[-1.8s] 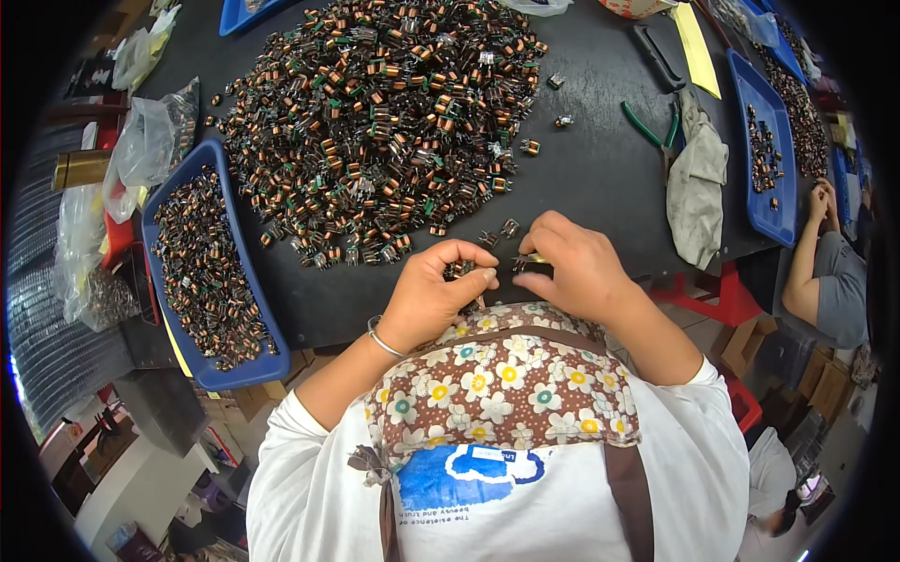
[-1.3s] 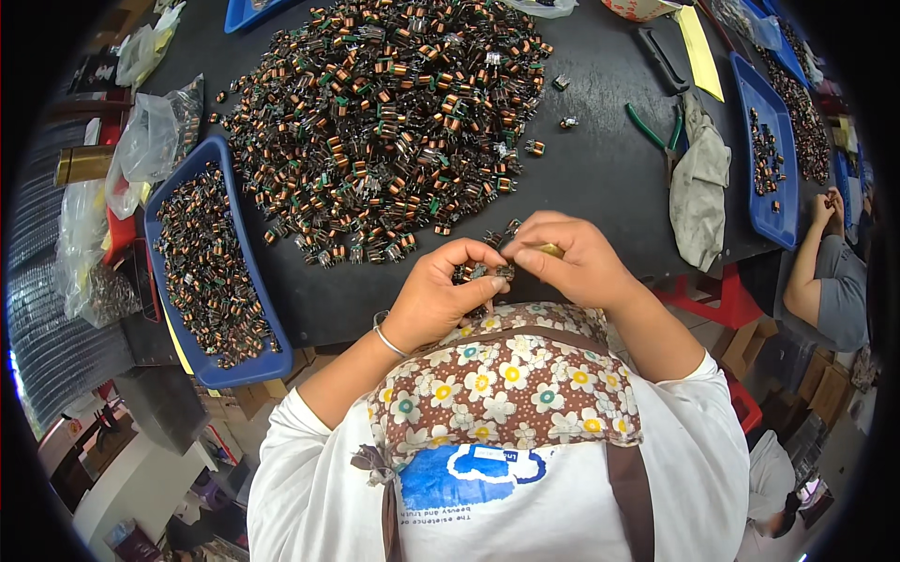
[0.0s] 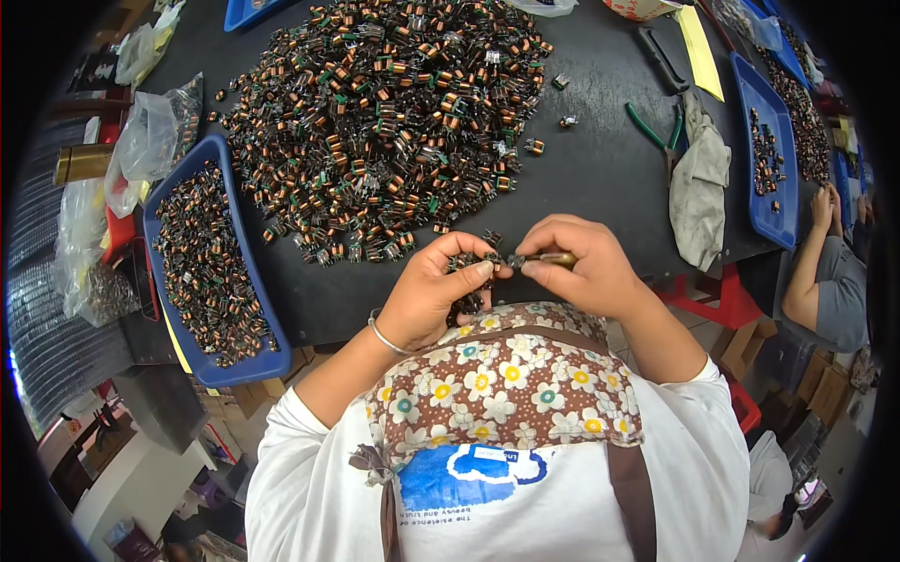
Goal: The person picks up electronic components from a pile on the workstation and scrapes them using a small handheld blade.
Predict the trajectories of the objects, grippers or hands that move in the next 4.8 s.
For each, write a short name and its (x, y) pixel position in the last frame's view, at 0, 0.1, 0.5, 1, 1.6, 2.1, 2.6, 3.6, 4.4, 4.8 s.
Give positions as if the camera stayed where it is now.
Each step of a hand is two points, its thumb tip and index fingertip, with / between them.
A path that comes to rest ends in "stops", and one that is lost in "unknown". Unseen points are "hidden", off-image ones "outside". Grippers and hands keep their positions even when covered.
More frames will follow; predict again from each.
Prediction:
small blade with yellowish handle: (554, 259) (551, 264) (528, 265) (534, 269) (526, 250) (541, 245) (499, 250) (511, 263) (440, 255) (501, 269)
small copper coil component: (515, 261) (513, 267) (514, 215) (514, 215) (514, 215) (504, 260) (477, 266) (489, 276) hidden hidden
left hand: (488, 264)/(488, 255) (486, 264)/(489, 256) (497, 273)/(496, 261) (493, 275)/(500, 265) (486, 270)/(501, 258) (483, 267)/(489, 258) (478, 275)/(475, 261) (475, 280)/(492, 257) (93, 340)/(88, 324) (186, 308)/(179, 271)
right hand: (535, 268)/(530, 251) (532, 272)/(529, 256) (530, 269)/(524, 261) (529, 284)/(523, 276) (524, 260)/(520, 249) (517, 266)/(526, 253) (501, 248)/(490, 222) (514, 263)/(506, 255) (444, 264)/(422, 231) (476, 281)/(475, 257)

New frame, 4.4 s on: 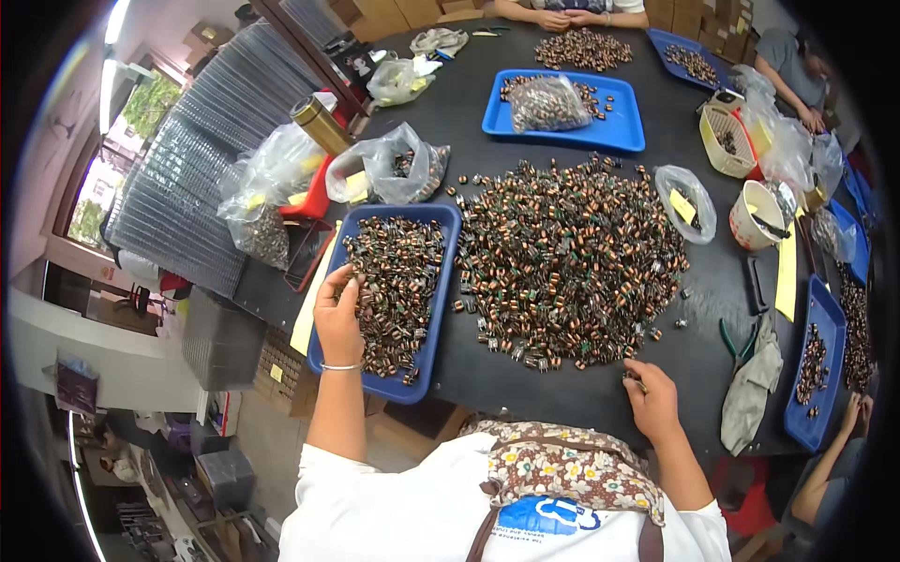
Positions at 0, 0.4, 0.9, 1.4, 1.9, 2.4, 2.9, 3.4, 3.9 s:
small blade with yellowish handle: (631, 375) (654, 389) (663, 374) (670, 362) (661, 391) (650, 410) (662, 399) (663, 392) (664, 388)
small copper coil component: hidden hidden (648, 386) (637, 381) (640, 391) (642, 408) (636, 405) hidden hidden
small copper coil component: (681, 323) (681, 323) (681, 323) (644, 364) (650, 373) (657, 385) (656, 385) stops
left hand: (353, 280)/(352, 266) (500, 331)/(507, 309) (644, 391)/(646, 385) (634, 387)/(635, 383) (634, 395)/(641, 390) (635, 401)/(643, 402) (632, 399)/(640, 400) (633, 401)/(636, 398) (634, 396)/(635, 391)
right hand: (630, 380)/(629, 362) (642, 391)/(646, 381) (681, 368)/(680, 359) (666, 361)/(666, 352) (656, 392)/(656, 382) (650, 413)/(650, 406) (654, 402)/(656, 391) (649, 393)/(655, 383) (655, 386)/(656, 378)

